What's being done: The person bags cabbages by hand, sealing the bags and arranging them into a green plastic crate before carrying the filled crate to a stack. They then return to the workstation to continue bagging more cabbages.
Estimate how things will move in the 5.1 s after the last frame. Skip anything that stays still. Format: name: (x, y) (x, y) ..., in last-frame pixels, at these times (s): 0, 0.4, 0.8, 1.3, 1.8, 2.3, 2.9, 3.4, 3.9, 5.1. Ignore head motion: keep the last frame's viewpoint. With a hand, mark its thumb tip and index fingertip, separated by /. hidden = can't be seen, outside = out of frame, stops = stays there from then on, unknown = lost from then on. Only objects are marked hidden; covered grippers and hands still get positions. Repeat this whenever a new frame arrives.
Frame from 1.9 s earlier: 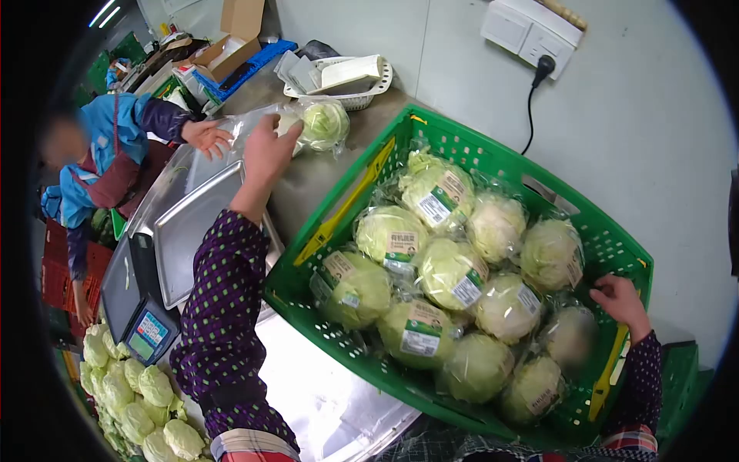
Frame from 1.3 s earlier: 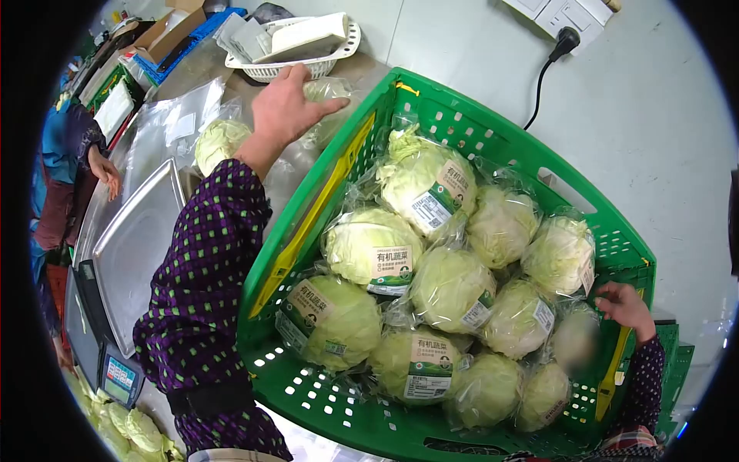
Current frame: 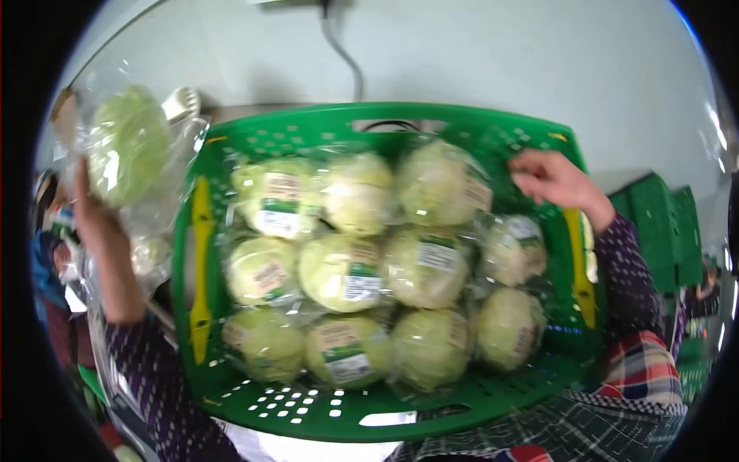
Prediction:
green plastic crate: (387, 271) (387, 271) (387, 271) (383, 242) (379, 229) (395, 261) (461, 382) (427, 379) (437, 380) (510, 441)
bagged cabbage: (127, 148) (534, 158) (532, 172) (545, 200) (548, 233) (566, 242) (638, 387) (433, 442) (410, 451) outside
left hand: (95, 179)/(92, 154) (547, 142)/(528, 114) (547, 224)/(556, 188) (207, 283)/(182, 292) (243, 342)/(201, 342) (401, 461)/outside outside (571, 381)/(572, 382) (548, 330)/(553, 324) (603, 395)/(605, 384)
right hand: (517, 180)/(514, 173) (594, 112)/(585, 101) (560, 139)/(562, 128) (594, 243)/(598, 206) (574, 232)/(574, 213) (566, 206)/(563, 194) (596, 201)/(588, 169) (372, 354)/(337, 384) (351, 421)/(337, 447) outside

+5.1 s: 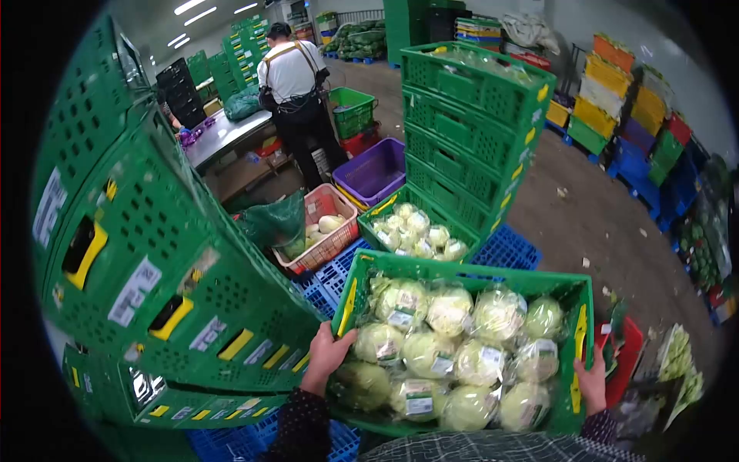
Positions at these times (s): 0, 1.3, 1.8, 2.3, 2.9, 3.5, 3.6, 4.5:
green plastic crate: (458, 346) (432, 165) (419, 178) (416, 201) (415, 200) (424, 201) (424, 201) hidden
bagged cabbage: (543, 316) (488, 188) (468, 198) (471, 210) (472, 211) (479, 218) (479, 218) hidden
left hand: (353, 336)/(334, 329) (385, 170)/(374, 178) (394, 161)/(387, 165) (375, 203)/(367, 205) (372, 197)/(364, 198) (438, 270)/(433, 280) (444, 285)/(442, 300) outside
right hand: (577, 366)/(595, 345) (516, 190)/(519, 193) (480, 233)/(484, 236) (494, 244)/(496, 247) (496, 247)/(501, 253) (524, 242)/(514, 241) (504, 233)/(496, 234) (355, 393)/(351, 414)

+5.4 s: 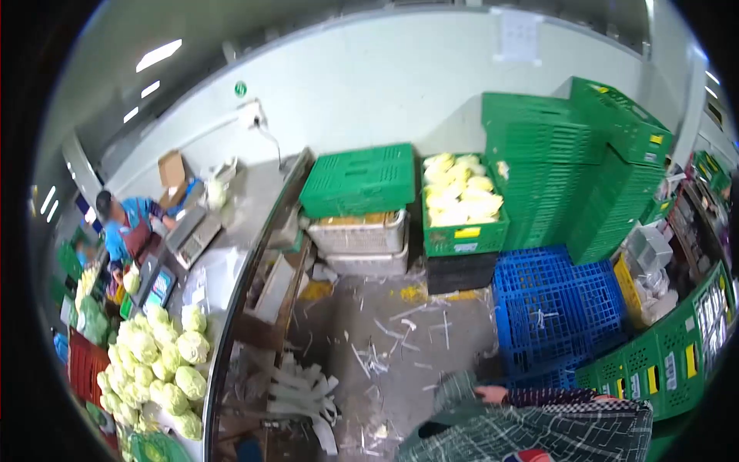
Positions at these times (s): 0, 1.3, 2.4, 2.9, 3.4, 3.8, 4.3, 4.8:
green plastic crate: (360, 179) (356, 174) (362, 172) (347, 157) (333, 148) (274, 157) (246, 173) (246, 173)
left hand: (362, 443)/(355, 448) (316, 199)/(314, 201) (343, 185)/(345, 184) (303, 172)/(302, 172) (287, 145)/(285, 147) (229, 161)/(226, 166) (207, 195)/(201, 210) (207, 190)/(201, 197)
right hand: (471, 396)/(468, 384) (345, 167)/(354, 164) (374, 170)/(372, 166) (399, 143)/(405, 140) (410, 126)/(414, 130) (335, 118)/(338, 122) (225, 148)/(226, 148) (199, 179)/(205, 184)

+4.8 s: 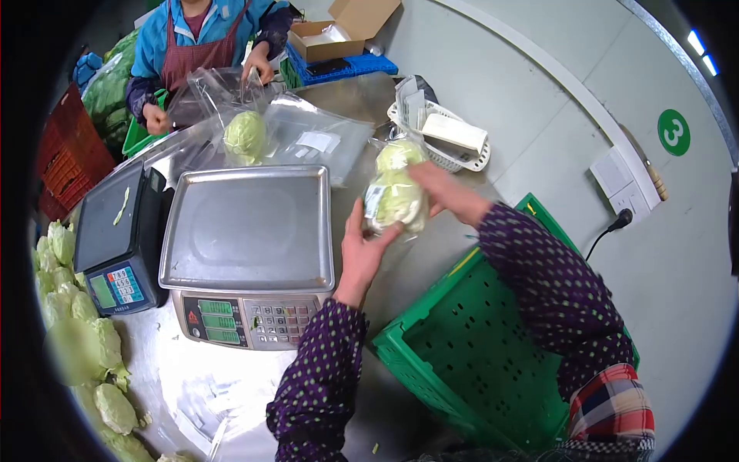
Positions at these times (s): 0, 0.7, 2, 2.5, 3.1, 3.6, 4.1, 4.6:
bagged cabbage: (395, 203) (474, 298) (488, 279) (517, 248) (499, 258) stops
bagged cabbage: (400, 158) (410, 163) (464, 335) hidden hidden hidden hidden hidden
clear plastic bag: hidden hidden hidden hidden outside outside (249, 457) outside
left hand: (400, 227)/(369, 198) (426, 181)/(408, 144) (517, 398)/(509, 347) outside unknown
right hand: (415, 169)/(412, 176) (515, 280)/(502, 276) (505, 303)/(471, 298) (499, 268)/(472, 269) outside outside outside outside

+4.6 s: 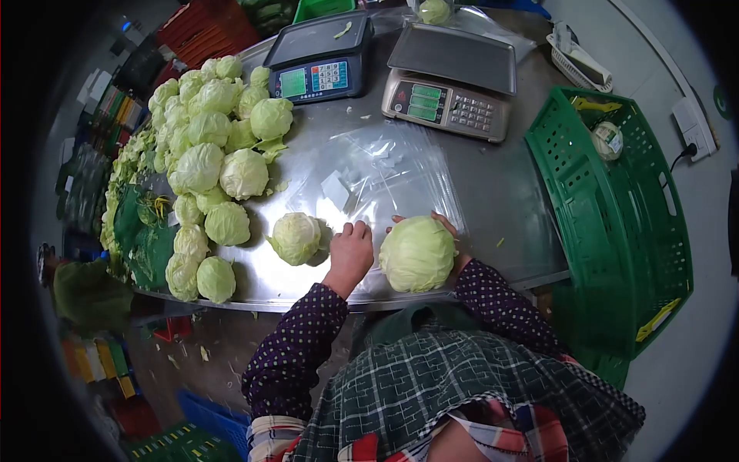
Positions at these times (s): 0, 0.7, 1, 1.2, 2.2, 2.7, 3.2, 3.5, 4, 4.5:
green cabbage: (417, 254) (432, 255) (460, 256) (455, 252) (414, 236) (316, 333) (392, 322) (396, 365) (403, 384) (405, 313)
clear plastic bag: (393, 196) (403, 190) (414, 208) (432, 222) (409, 233) (299, 309) (398, 339) (389, 384) (406, 402) (405, 318)
thin plastic seal strip: hidden hidden hidden hidden hidden hidden hidden (379, 366) (588, 379) hidden
left hand: (364, 247)/(364, 241) (388, 271)/(401, 223) (437, 280)/(452, 226) (455, 267)/(472, 216) (391, 267)/(386, 266) (287, 215)/(264, 229) (359, 344)/(356, 341) (375, 369)/(370, 371) (363, 364)/(352, 357) (382, 300)/(380, 267)
right hand: (434, 212)/(399, 221) (440, 218)/(420, 221) (473, 248)/(463, 236) (473, 233)/(469, 225) (439, 196)/(443, 192) (460, 189)/(466, 186) (484, 291)/(488, 276) (393, 386)/(391, 370) (534, 383)/(539, 364) (446, 289)/(448, 263)

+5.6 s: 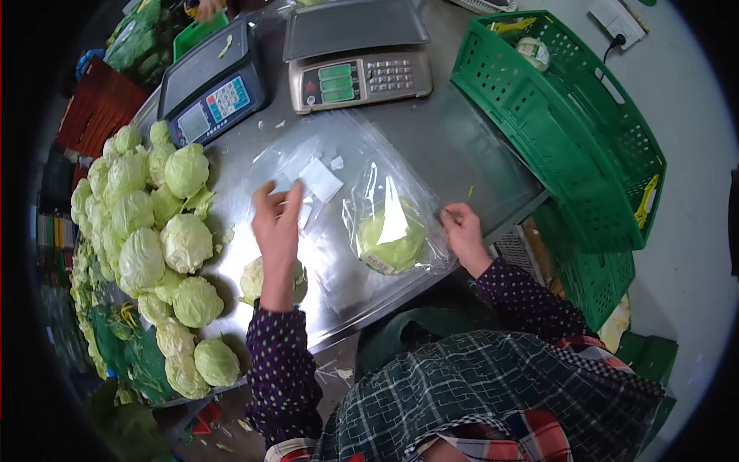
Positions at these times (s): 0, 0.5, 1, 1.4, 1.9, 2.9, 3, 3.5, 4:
green cabbage: (390, 240) (386, 245) (375, 280) (483, 81) (530, 56) stops
clear plastic bag: (390, 229) (390, 237) (378, 278) (486, 79) (530, 56) stops
large pale cabbage: (141, 259) (141, 259) (141, 259) (141, 259) (141, 259) (191, 219) (295, 185) (477, 230) (414, 242)
left hand: (296, 188)/(275, 186) (356, 164)/(355, 153) (378, 313)/(353, 257) (502, 86)/(476, 57) (353, 132)/(316, 121) (177, 268)/(136, 251) (236, 251)/(206, 228) (390, 258)/(381, 235) (363, 250)/(363, 238)
right hand: (442, 213)/(443, 213) (451, 210)/(451, 210) (402, 256)/(390, 240) (537, 90)/(521, 92) (545, 54)/(531, 58) (192, 154)/(171, 207) (305, 124)/(267, 164) (505, 177)/(452, 185) (436, 196)/(406, 212)

